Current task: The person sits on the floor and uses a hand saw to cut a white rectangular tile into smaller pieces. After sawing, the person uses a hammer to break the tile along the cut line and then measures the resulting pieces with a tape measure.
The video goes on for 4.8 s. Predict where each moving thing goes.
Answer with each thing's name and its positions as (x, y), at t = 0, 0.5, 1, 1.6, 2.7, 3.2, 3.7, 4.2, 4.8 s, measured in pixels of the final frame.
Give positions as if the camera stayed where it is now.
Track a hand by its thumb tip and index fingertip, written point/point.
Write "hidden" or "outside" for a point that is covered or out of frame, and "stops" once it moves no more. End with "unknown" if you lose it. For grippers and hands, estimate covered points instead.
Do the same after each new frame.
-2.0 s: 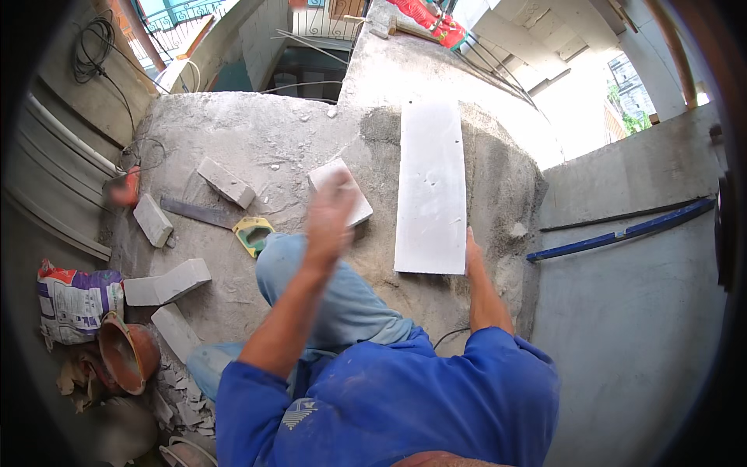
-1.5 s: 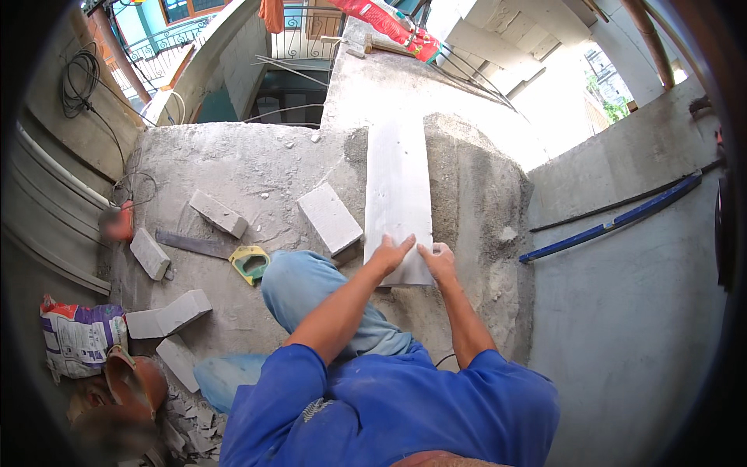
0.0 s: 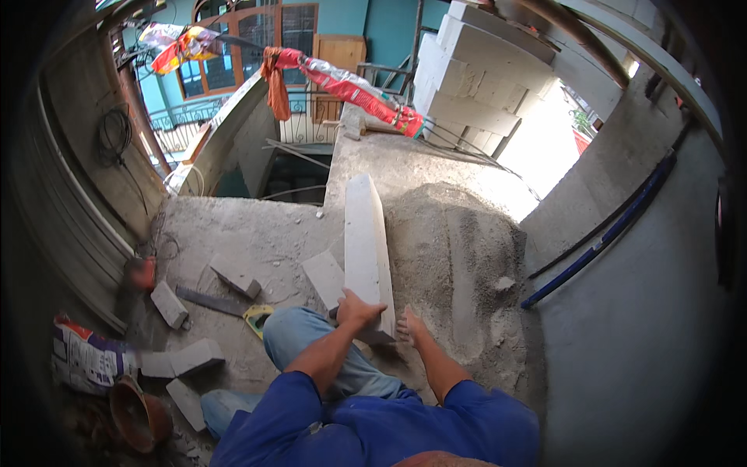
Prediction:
long white block: (368, 255) (376, 273) (365, 277) (317, 270) (246, 311) (266, 315) (275, 310) (282, 311) (281, 311)
left hand: (389, 308)/(344, 289) (379, 301)/(371, 303) (360, 291)/(354, 293) (294, 302)/(316, 288) (198, 328)/(205, 340) (229, 358)/(230, 357) (237, 366)/(243, 373) (245, 374)/(258, 375) (245, 378)/(259, 378)
right hand: (410, 303)/(404, 313) (430, 282)/(404, 287) (408, 260)/(389, 266) (338, 232)/(336, 242) (272, 283)/(282, 294) (294, 298)/(303, 304) (251, 235)/(257, 226) (233, 270)/(245, 247) (241, 283)/(236, 262)

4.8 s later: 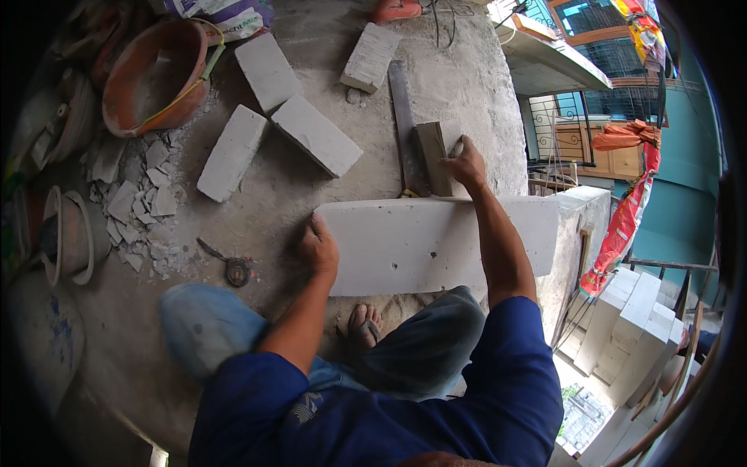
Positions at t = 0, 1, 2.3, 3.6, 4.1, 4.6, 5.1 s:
long white block: (432, 243) (425, 249) (435, 226) (440, 218) (443, 218) (439, 216) (431, 222)
narrow white block offcut: (444, 158) (360, 89) (342, 93) stops
hand saw with yellow-green handle: (406, 138) (406, 138) (406, 138) (434, 200) (461, 337) (532, 384) (481, 359)
left hand: (316, 214)/(318, 220) (318, 211)/(318, 219) (346, 209)/(354, 211) (356, 183)/(343, 190) (358, 176)/(345, 181) (349, 183)/(343, 185) (332, 204)/(332, 210)
right hand: (442, 161)/(463, 144) (364, 80)/(386, 58) (418, 293)/(427, 281) (388, 258)/(390, 254) (448, 373)/(450, 369) (494, 423)/(497, 421) (454, 376)/(474, 370)

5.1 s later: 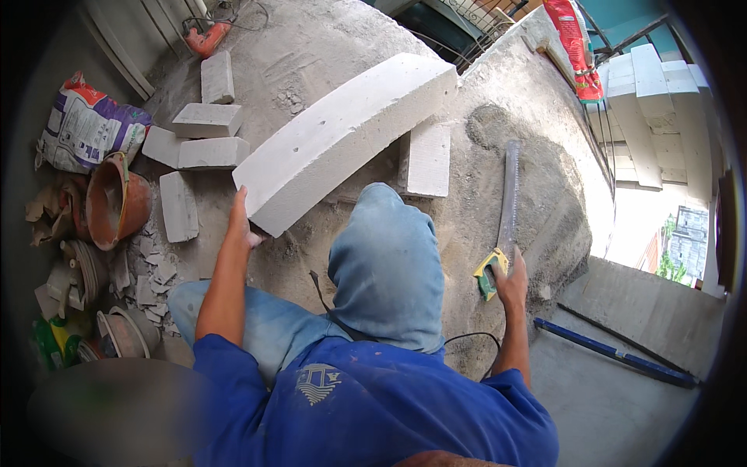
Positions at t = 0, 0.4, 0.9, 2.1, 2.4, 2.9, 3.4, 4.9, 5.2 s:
long white block: (342, 138) (342, 137) (338, 141) (293, 157) (289, 156) (292, 149) stops
short wide white block: (426, 161) (431, 146) (440, 180) stops
hand saw with yellow-green handle: (505, 228) (504, 209) stops
hammer with wooden handle: (341, 198) (341, 198) (341, 198) (341, 198) (357, 201) (367, 203) (467, 172) (475, 229) (475, 229)
dark tape measure: (235, 279) (235, 279) (235, 279) (235, 279) (235, 279) (235, 279) (237, 281) (259, 247) (260, 247)
left hand: (243, 184)/(262, 189) (248, 183)/(268, 188) (248, 185)/(268, 188) (220, 226)/(223, 228) (223, 222)/(221, 233) (210, 237)/(203, 241) (257, 284)/(236, 267) (245, 230)/(258, 243) (242, 230)/(256, 241)
right hand: (492, 265)/(514, 247) (407, 170)/(445, 144) (409, 156)/(436, 148) (337, 151)/(344, 156) (380, 213)/(389, 200) (398, 219)/(409, 202) (458, 195)/(471, 192) (214, 311)/(212, 301) (233, 293)/(231, 285)

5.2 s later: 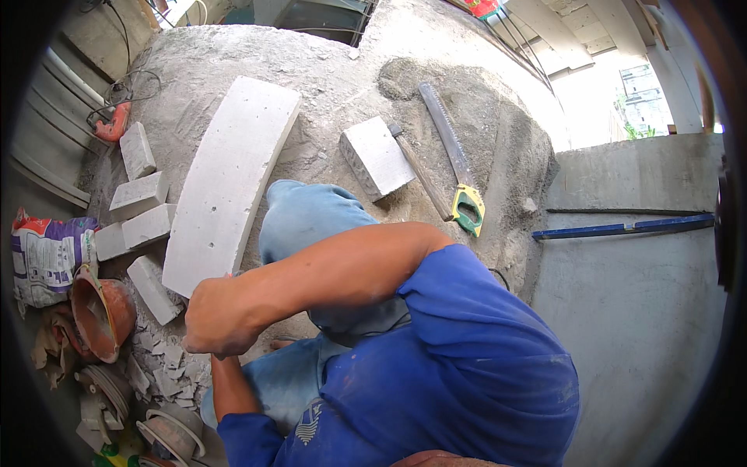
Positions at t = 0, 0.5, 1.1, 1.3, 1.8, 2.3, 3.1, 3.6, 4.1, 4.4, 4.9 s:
short wide white block: (377, 158) (377, 158) (377, 158) (375, 156) (373, 138) (290, 122) (181, 269) (182, 272) (183, 269) (184, 268) (189, 273)
hammer with wooden handle: (419, 170) (418, 170) (425, 150) (393, 174) stops
dark tape measure: (236, 289) (236, 288) (229, 299) (232, 300) (202, 315) (127, 366) (125, 364) (124, 352) (129, 355) (129, 352) (132, 348)
left hand: (217, 282)/(234, 286) (225, 271)/(241, 275) (216, 283)/(232, 284) (221, 282)/(236, 284) (194, 288)/(212, 286) (111, 343)/(121, 328) (109, 337)/(118, 325) (110, 324)/(121, 317) (114, 325)/(122, 318) (115, 321)/(124, 316) (119, 316)/(128, 312)
right hand: (227, 341)/(222, 334) (397, 146)/(404, 136) (432, 188)/(442, 162) (397, 173)/(415, 141) (374, 166)/(398, 129) (303, 120)/(315, 85) (198, 291)/(172, 249) (201, 305)/(177, 257) (199, 300)/(176, 247) (200, 304)/(180, 252) (197, 294)/(184, 250)

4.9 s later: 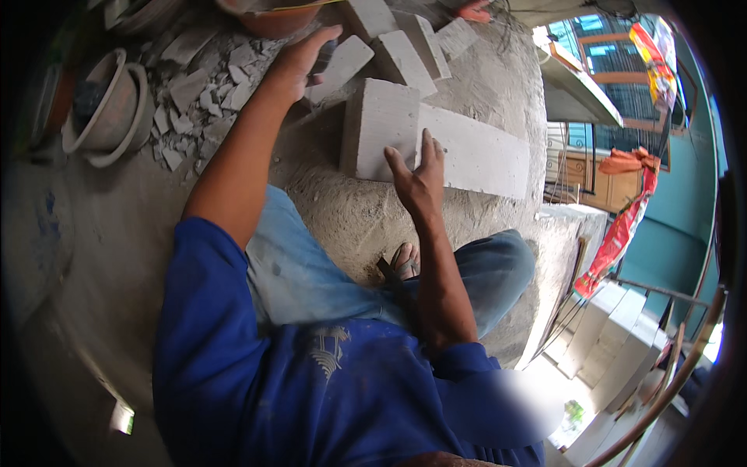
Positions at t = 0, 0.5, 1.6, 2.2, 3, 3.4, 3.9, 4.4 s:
short wide white block: (386, 130) (374, 130) (374, 130) (372, 128) (374, 129) (374, 128) (381, 135) (382, 149)
hand saw with yellow-green handle: (506, 312) (506, 312) (495, 312) (495, 304) (553, 300) (527, 208) (475, 179) (438, 207)
dark tape measure: (322, 58) (318, 85) (288, 139) hidden hidden hidden hidden hidden
left hand: (337, 32)/(328, 41) (333, 64)/(323, 70) (303, 128)/(286, 118) (347, 82)/(342, 93) (357, 73)/(346, 75) (365, 81)/(353, 83) (377, 98)/(355, 71) (395, 112)/(390, 83)
right hand: (389, 153)/(429, 133) (498, 292)/(510, 295) (446, 334)/(446, 339) (444, 329)/(443, 334) (540, 324)/(533, 327) (517, 273)/(513, 277) (458, 279)/(463, 279) (418, 289)/(423, 302)

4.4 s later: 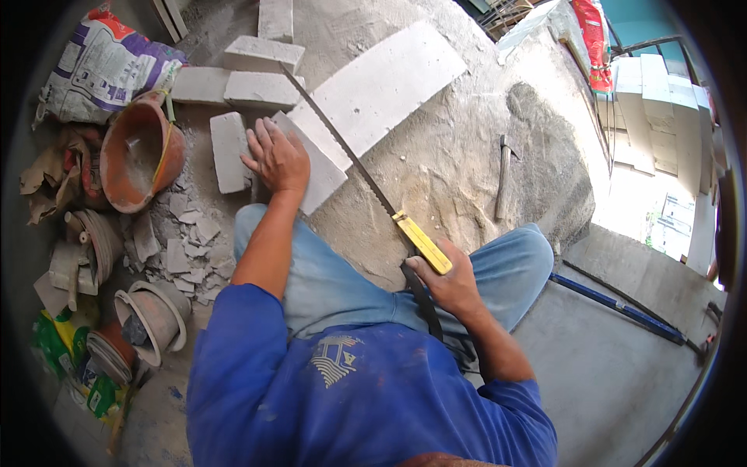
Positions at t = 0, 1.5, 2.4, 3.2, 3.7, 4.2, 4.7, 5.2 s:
narrow white block offcut: (230, 152) (230, 152) (228, 139) (208, 117) (189, 51) stops
narrow white block offcut: (264, 90) (264, 90) (264, 90) (264, 90) (264, 90) (266, 72) (269, 62) (269, 62)
hand saw with yellow-green handle: (372, 184) (354, 193) (376, 180) (386, 172) (385, 167) (383, 145) (365, 125) (299, 99)
left hand: (290, 133)/(264, 120) (284, 138)/(259, 126) (238, 136)/(212, 135) (203, 109)/(171, 109) (222, 82)/(225, 108) (233, 71)/(257, 88) (209, 117)/(215, 131) (303, 160)/(299, 163)
right hand: (408, 261)/(424, 262) (398, 247)/(408, 242) (422, 246)/(432, 245) (431, 253)/(442, 254) (442, 237)/(454, 239) (431, 209)/(441, 208) (399, 194)/(405, 195) (338, 152)/(347, 152)

